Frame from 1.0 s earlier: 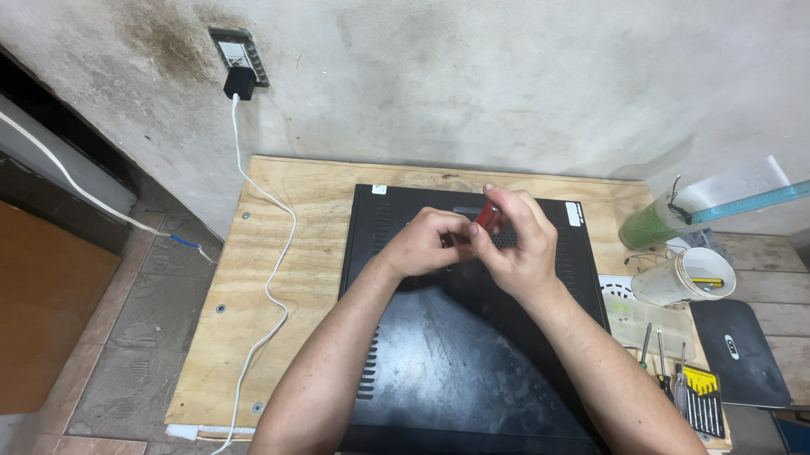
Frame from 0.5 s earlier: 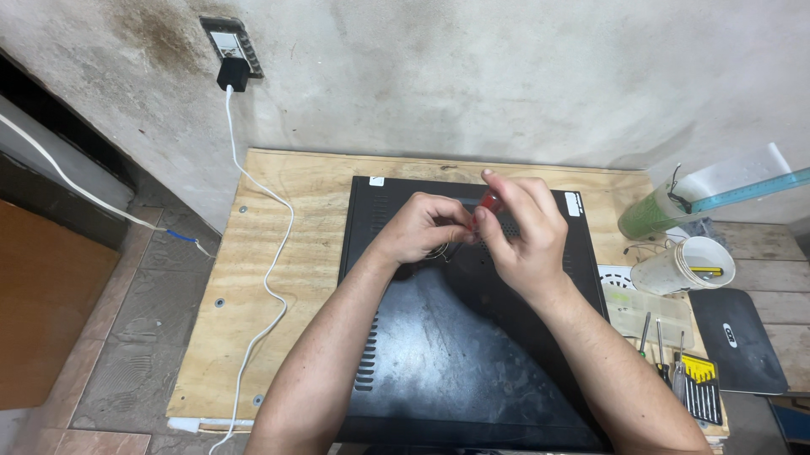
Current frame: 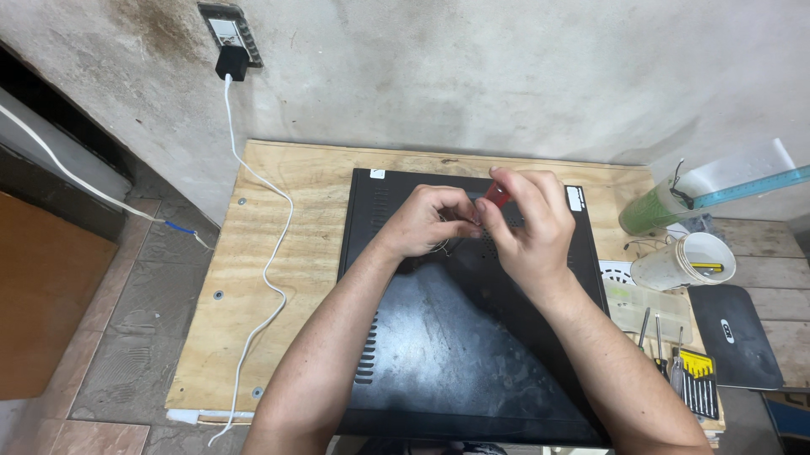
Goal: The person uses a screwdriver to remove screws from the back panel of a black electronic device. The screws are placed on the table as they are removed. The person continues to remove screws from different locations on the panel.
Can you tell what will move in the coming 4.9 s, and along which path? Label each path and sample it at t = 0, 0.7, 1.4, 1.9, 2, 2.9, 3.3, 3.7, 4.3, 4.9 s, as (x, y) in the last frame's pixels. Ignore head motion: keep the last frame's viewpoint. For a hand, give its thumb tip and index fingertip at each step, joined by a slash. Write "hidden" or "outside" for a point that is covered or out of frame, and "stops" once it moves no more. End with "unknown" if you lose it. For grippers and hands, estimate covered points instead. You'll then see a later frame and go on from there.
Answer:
right hand: (477, 202)/(494, 165) (476, 200)/(498, 160) (478, 200)/(485, 169) (482, 202)/(501, 166) (482, 199)/(497, 167) (486, 200)/(486, 167) (475, 206)/(497, 178) (483, 201)/(482, 172) (495, 193)/(499, 153) (500, 194)/(492, 165)

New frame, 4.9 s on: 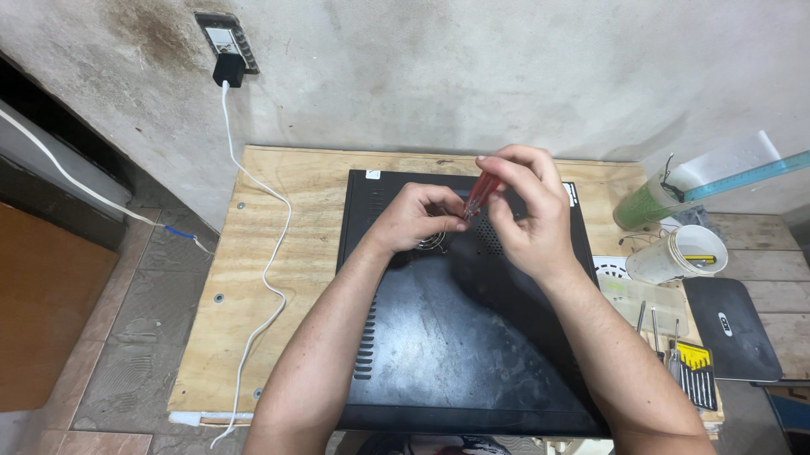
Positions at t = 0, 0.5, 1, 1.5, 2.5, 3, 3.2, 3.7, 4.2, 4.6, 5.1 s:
red-handled screwdriver: (475, 202) (478, 203) (483, 201) (481, 204) (476, 199) (477, 200) (480, 198) (474, 199) (482, 200) (509, 191) (521, 193)
left hand: (470, 228)/(472, 213) (476, 229)/(475, 218) (476, 234)/(472, 224) (478, 232)/(475, 221) (477, 233)/(469, 222) (478, 235)/(468, 225) (477, 230)/(475, 222) (473, 231)/(471, 219) (475, 235)/(472, 220) (471, 245)/(483, 208) (460, 229)/(464, 226)
right hand: (491, 188)/(482, 159) (493, 185)/(485, 164) (474, 197)/(498, 164) (491, 186)/(489, 165) (477, 192)/(496, 160) (473, 196)/(485, 156) (491, 188)/(492, 144) (484, 189)/(495, 153) (484, 189)/(494, 154) (520, 182)/(542, 144) (541, 184)/(565, 145)

